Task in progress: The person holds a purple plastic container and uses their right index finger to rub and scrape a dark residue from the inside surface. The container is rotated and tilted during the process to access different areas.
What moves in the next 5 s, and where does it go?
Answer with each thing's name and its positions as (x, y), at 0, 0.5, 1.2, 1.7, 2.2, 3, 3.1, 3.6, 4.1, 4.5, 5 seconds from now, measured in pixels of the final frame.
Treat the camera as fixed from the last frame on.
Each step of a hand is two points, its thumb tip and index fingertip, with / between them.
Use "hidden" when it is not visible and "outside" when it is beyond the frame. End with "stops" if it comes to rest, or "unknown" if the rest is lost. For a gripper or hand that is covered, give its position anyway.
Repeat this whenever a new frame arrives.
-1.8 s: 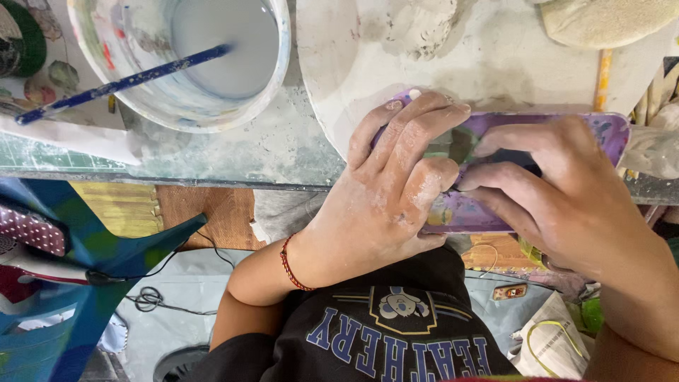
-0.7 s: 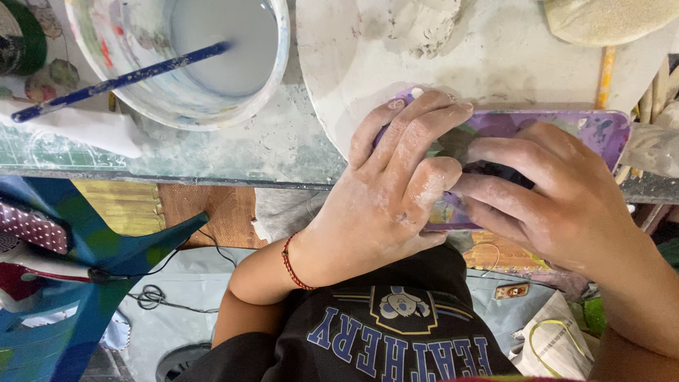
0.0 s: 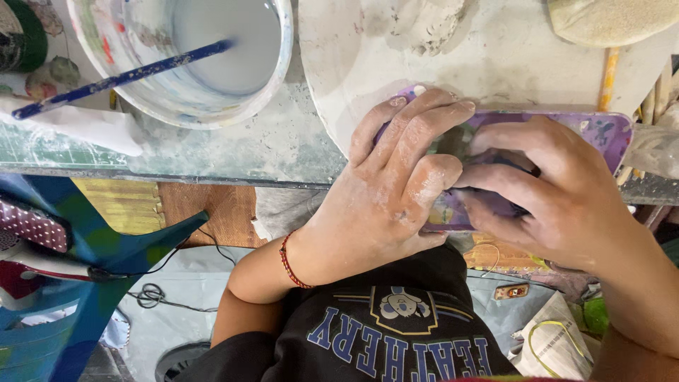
purple plastic paint-stained tray: (504, 168) (504, 168) (502, 169) (500, 168) (497, 168) (494, 168) (495, 167) (492, 167) (490, 168) (495, 167) (487, 169)
left hand: (453, 225)/(452, 170) (449, 233)/(453, 172) (449, 233)/(450, 169) (444, 238)/(451, 169) (439, 240)/(447, 168) (442, 237)/(443, 166) (446, 238)/(443, 167) (434, 233)/(444, 170) stops
right hand: (462, 196)/(465, 175) (463, 207)/(469, 184) (499, 200)/(472, 174) (489, 214)/(478, 185) (498, 212)/(474, 180) (465, 221)/(475, 184) (468, 222)/(481, 184) (488, 203)/(491, 182) (473, 198)/(490, 185) (480, 198)/(491, 186) (475, 191)/(482, 169)

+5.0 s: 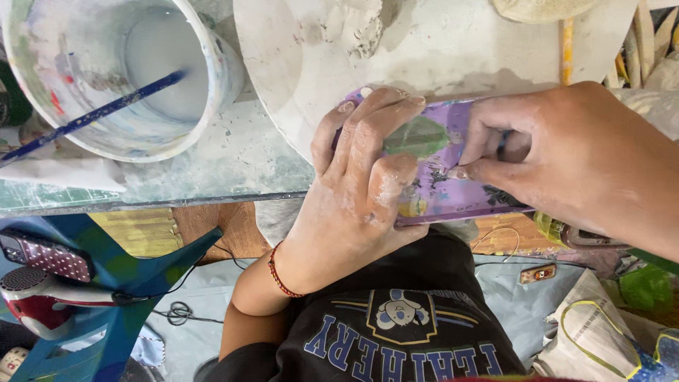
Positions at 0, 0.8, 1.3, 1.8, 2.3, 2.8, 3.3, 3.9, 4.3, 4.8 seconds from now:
left hand: (426, 224)/(415, 165) (427, 211)/(411, 160) (424, 209)/(405, 161) (424, 207)/(401, 164) (423, 215)/(404, 164) (422, 214)/(406, 160) (424, 209)/(403, 164) (425, 210)/(409, 163) (424, 213)/(404, 167) (421, 211)/(403, 164)
right hand: (465, 179)/(470, 156) (451, 171)/(461, 154) (443, 173)/(451, 157) (463, 174)/(471, 167) (433, 172)/(451, 159) (423, 173)/(442, 167) (422, 177)/(436, 168) (424, 178)/(427, 164) (437, 181)/(445, 170) (435, 185)/(446, 176)

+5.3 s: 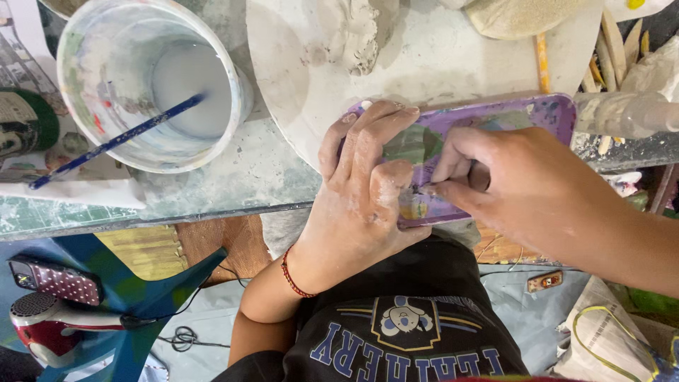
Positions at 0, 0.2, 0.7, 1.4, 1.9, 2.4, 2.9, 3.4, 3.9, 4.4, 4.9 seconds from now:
right hand: (442, 194)/(451, 185) (431, 203)/(451, 182) (450, 197)/(439, 184) (457, 192)/(443, 172) (485, 178)/(485, 156) (487, 168)/(487, 144) (489, 156)/(474, 136) (503, 145)/(519, 131) (474, 160)/(480, 137) (503, 141)/(518, 124) (544, 153)/(566, 124)

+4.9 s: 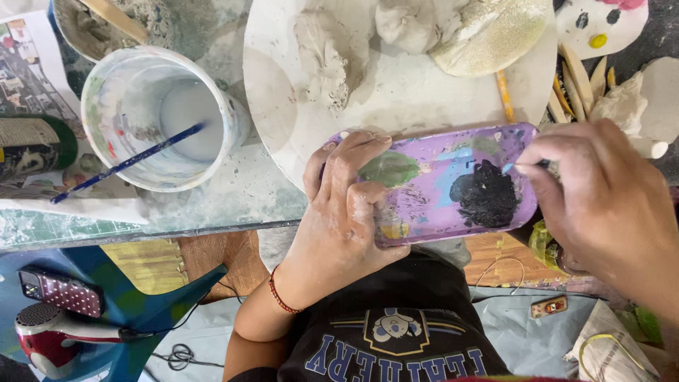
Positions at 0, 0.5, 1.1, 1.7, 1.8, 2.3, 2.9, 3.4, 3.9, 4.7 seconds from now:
left hand: (407, 231)/(379, 191) (408, 233)/(380, 194) (409, 243)/(380, 198) (411, 243)/(381, 198) (410, 241)/(382, 196) (410, 242)/(386, 192) (414, 242)/(393, 194) stops
right hand: (520, 178)/(536, 152) (485, 180)/(482, 154) (479, 185)/(476, 156) (487, 190)/(481, 154) (482, 183)/(482, 156) (486, 180)/(496, 157) (493, 193)/(496, 158) (474, 186)/(482, 161) (473, 188)/(480, 167) (476, 187)/(484, 170)

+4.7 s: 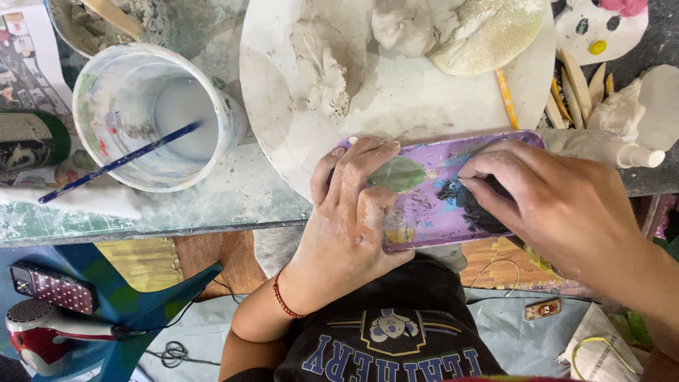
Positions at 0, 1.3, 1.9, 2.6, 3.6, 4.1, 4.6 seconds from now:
right hand: (473, 190)/(482, 174) (472, 187)/(480, 175) (476, 191)/(491, 171) (464, 192)/(476, 174) (464, 192)/(481, 176) (471, 205)/(470, 183) (484, 208)/(489, 189)

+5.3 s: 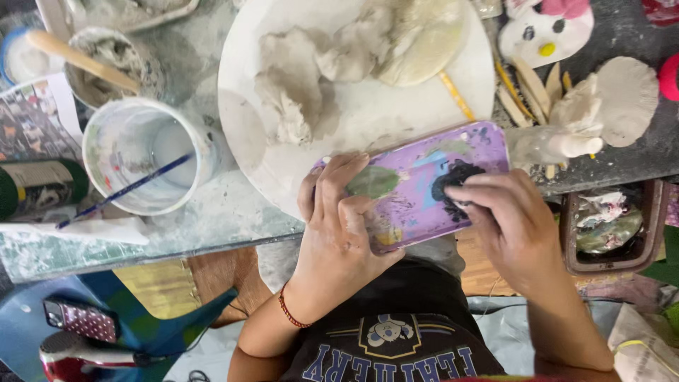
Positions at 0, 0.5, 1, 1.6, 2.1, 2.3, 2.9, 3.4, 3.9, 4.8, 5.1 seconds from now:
purple plastic paint-stained tray: (416, 188) (404, 174) (388, 174) (393, 175) (399, 193) (412, 197) (399, 244) (399, 249) (402, 253) (398, 261) (399, 260)
left hand: (402, 246)/(369, 200) (387, 234)/(360, 203) (364, 231)/(336, 182) (390, 228)/(335, 193) (392, 249)/(348, 227) (372, 240)/(339, 231) (361, 243)/(330, 196) (365, 253)/(334, 209) (368, 257)/(335, 218) (363, 264)/(331, 222) (366, 265)/(334, 221)
right hand: (458, 204)/(456, 185) (439, 226)/(457, 217) (673, 233)/outside (437, 219)/(458, 204) (429, 221)/(487, 187) (443, 224)/(495, 170) (438, 250)/(419, 234) (434, 251)/(417, 238) (435, 253)/(418, 241) (432, 262)/(417, 244) (431, 262)/(418, 244)

